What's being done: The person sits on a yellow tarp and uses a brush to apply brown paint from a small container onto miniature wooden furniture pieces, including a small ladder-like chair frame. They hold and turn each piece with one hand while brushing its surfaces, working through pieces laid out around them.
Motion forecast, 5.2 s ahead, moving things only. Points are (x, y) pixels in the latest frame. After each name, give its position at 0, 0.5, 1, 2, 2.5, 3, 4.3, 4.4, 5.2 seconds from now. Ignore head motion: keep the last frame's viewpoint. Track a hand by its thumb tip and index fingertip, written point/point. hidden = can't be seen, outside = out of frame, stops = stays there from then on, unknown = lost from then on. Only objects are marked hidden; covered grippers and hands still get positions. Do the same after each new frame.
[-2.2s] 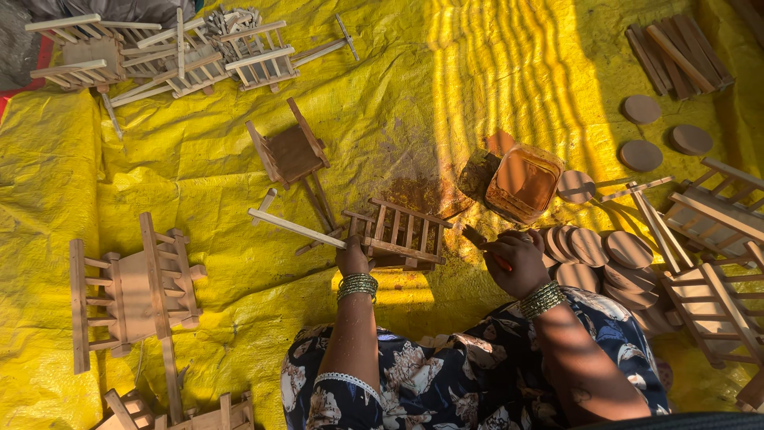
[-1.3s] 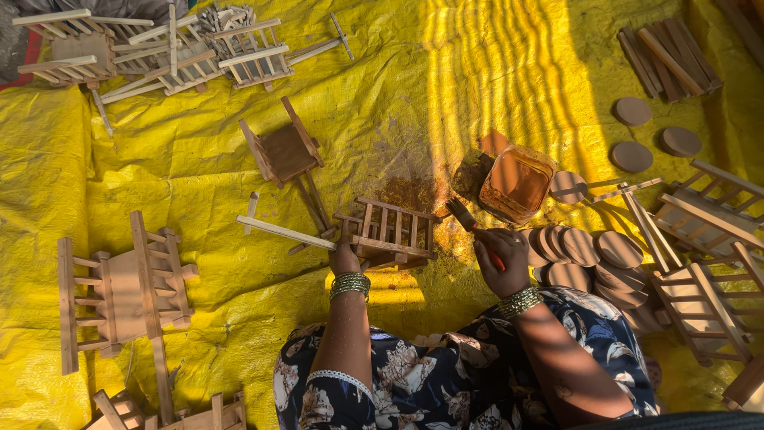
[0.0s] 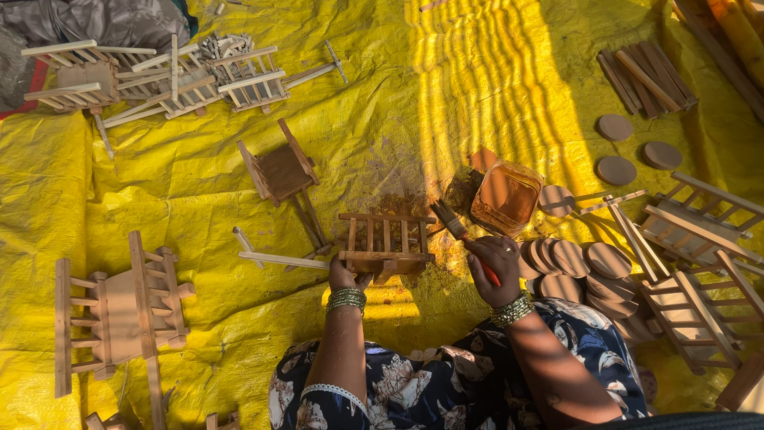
red-handled paintbrush: (467, 242) (461, 245) (483, 230) (476, 236) (466, 250) (483, 264) (528, 218) (528, 217) (536, 224)
left hand: (335, 250)/(351, 250) (335, 253)/(339, 252) (333, 251)/(346, 250) (337, 250)/(357, 244) (337, 248)/(360, 240) (339, 248)/(359, 246) (339, 244)/(363, 246) (339, 245)/(364, 246) (327, 242)/(327, 240)
right hand: (471, 256)/(467, 244) (464, 256)/(461, 247) (493, 242)/(486, 232) (490, 248)/(481, 236) (488, 259)/(473, 250) (512, 261)/(498, 260) (525, 218)/(527, 215) (526, 215)/(527, 212) (541, 219)/(539, 218)

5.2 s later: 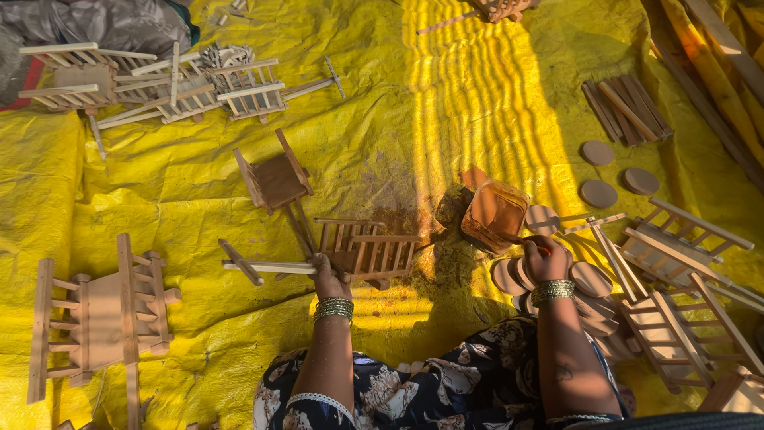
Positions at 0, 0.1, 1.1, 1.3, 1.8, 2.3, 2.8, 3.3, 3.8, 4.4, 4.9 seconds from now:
red-handled paintbrush: (523, 241) (522, 245) (521, 254) (524, 253) (523, 249) (522, 245) (428, 281) (432, 272) (428, 277) (420, 282) (429, 274)
left hand: (320, 251)/(320, 249) (318, 249)/(310, 249) (347, 248)/(340, 255) (351, 248)/(339, 251) (348, 242)/(344, 267) (330, 244)/(326, 255) (335, 245)/(330, 256) stops
right hand: (527, 236)/(526, 235) (527, 241)/(526, 240) (523, 255)/(522, 253) (527, 251)/(527, 248) (525, 248)/(525, 244) (526, 241)/(520, 244) (440, 275)/(429, 274) (443, 266)/(432, 266) (437, 271)/(426, 271) (439, 276)/(427, 277) (438, 271)/(429, 270)

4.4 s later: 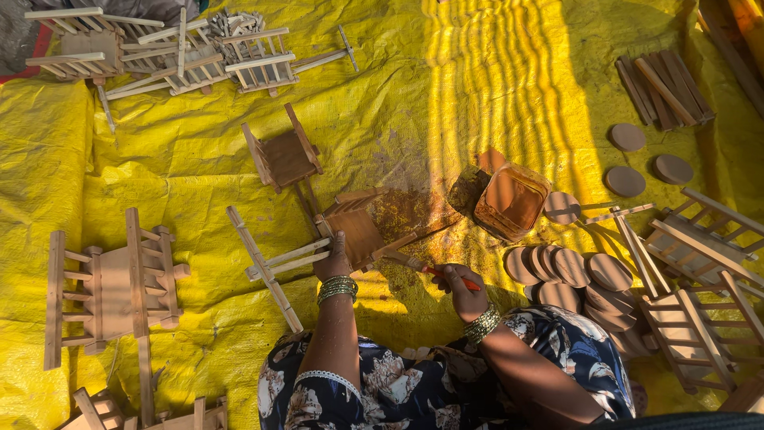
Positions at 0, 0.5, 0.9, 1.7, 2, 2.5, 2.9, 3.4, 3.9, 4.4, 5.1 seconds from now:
miniature wooden cart: (356, 233) (355, 232) (355, 233) (354, 233) (357, 232) (367, 230) (396, 243) (393, 244) (389, 245) stops
red-handled paintbrush: (430, 270) (439, 262) (437, 262) (423, 265) (447, 247) (470, 240) (490, 229) (458, 235) (466, 242) (452, 259) (434, 260)
left hand: (343, 230)/(336, 240) (345, 231)/(336, 236) (344, 231)/(334, 232) (352, 235)/(340, 237) (354, 232)/(348, 233) (360, 236)/(359, 239) (377, 247)/(378, 248) (385, 246)/(380, 245) (372, 241)/(374, 244) (366, 239)/(370, 248) (365, 242)/(371, 242)
right hand: (449, 265)/(436, 266) (449, 260)/(439, 258) (443, 263)/(435, 259) (434, 269)/(427, 263) (459, 242)/(450, 239) (481, 233)/(469, 233) (491, 233)/(488, 228) (466, 242)/(460, 234) (468, 257)/(465, 243) (455, 273)/(451, 259) (438, 279)/(434, 264)

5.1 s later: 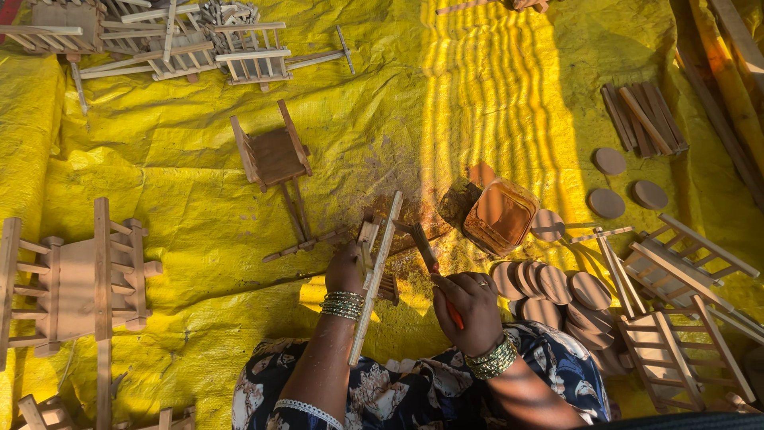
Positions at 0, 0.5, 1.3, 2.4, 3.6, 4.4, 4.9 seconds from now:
red-handled paintbrush: (436, 275) (442, 276) (433, 275) (425, 270) (433, 283) (436, 261) (447, 259)
left hand: (356, 249)/(361, 250) (355, 250)/(357, 251) (361, 260)/(358, 249) (370, 251)/(371, 245) (364, 262)/(359, 246) (358, 234)/(362, 254) (347, 234)/(346, 239)
right hand: (438, 294)/(435, 278) (441, 295)/(437, 275) (437, 296)/(427, 277) (426, 288)/(422, 271) (433, 295)/(428, 275) (437, 276)/(435, 258) (448, 274)/(445, 262)

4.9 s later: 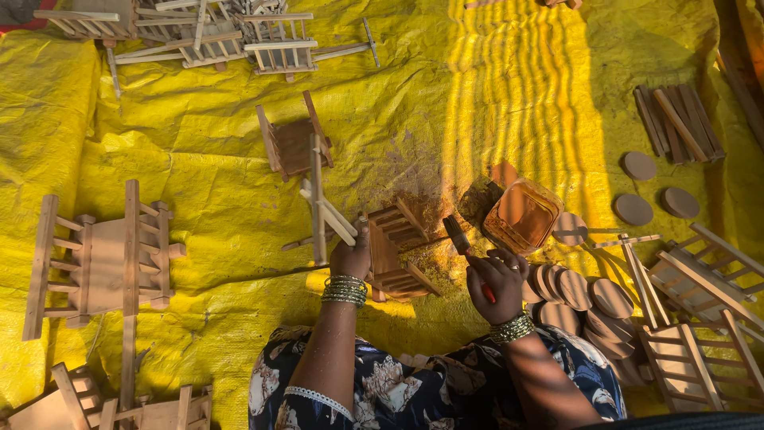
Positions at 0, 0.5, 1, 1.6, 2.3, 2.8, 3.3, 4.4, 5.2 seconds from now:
red-handled paintbrush: (468, 257) (420, 274) (418, 275) (409, 278) (394, 282) (408, 274) (395, 261) (476, 252) (470, 272)
left hand: (368, 226)/(365, 232) (383, 241)/(375, 221) (393, 239)/(385, 222) (398, 247)/(384, 222) (387, 243)/(374, 223) (380, 240)/(370, 231) (379, 239)/(368, 228) (374, 223)/(374, 215) (380, 232)/(379, 220)
right hand: (469, 272)/(466, 260) (428, 290)/(422, 276) (416, 290)/(414, 269) (404, 282)/(405, 263) (385, 287)/(391, 276) (397, 278)/(394, 268) (372, 260)/(370, 247) (496, 257)/(476, 246) (487, 274)/(470, 267)

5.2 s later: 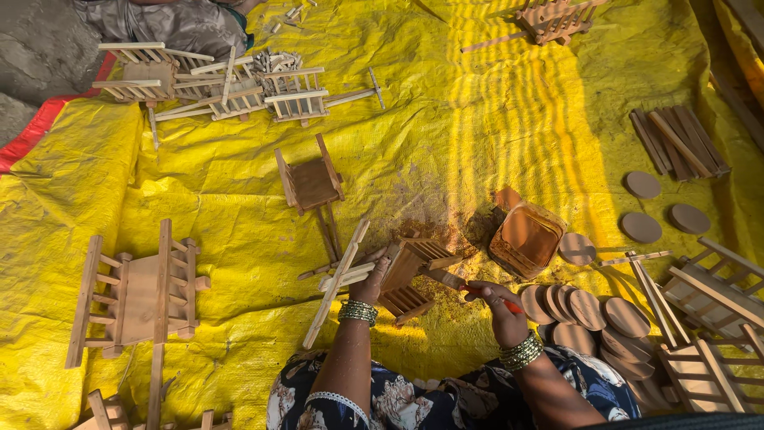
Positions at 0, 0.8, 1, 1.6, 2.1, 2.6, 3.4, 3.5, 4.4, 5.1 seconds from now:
red-handled paintbrush: (472, 290) (476, 280) (468, 285) (469, 280) (475, 279) (488, 275) (489, 278) (486, 277) (478, 283) (488, 273)
left hand: (386, 256)/(385, 246) (388, 252)/(384, 257) (377, 248)/(377, 254) (360, 245)/(361, 255) (362, 244)/(365, 246) (367, 247)/(369, 249) stops
right hand: (488, 291)/(472, 286) (497, 279)/(481, 276) (486, 282)/(469, 279) (485, 275)/(467, 276) (491, 276)/(477, 269) (493, 269)/(481, 265) (493, 271)/(484, 267) (489, 273)/(480, 267) (481, 276)/(472, 272) (500, 278)/(490, 269)

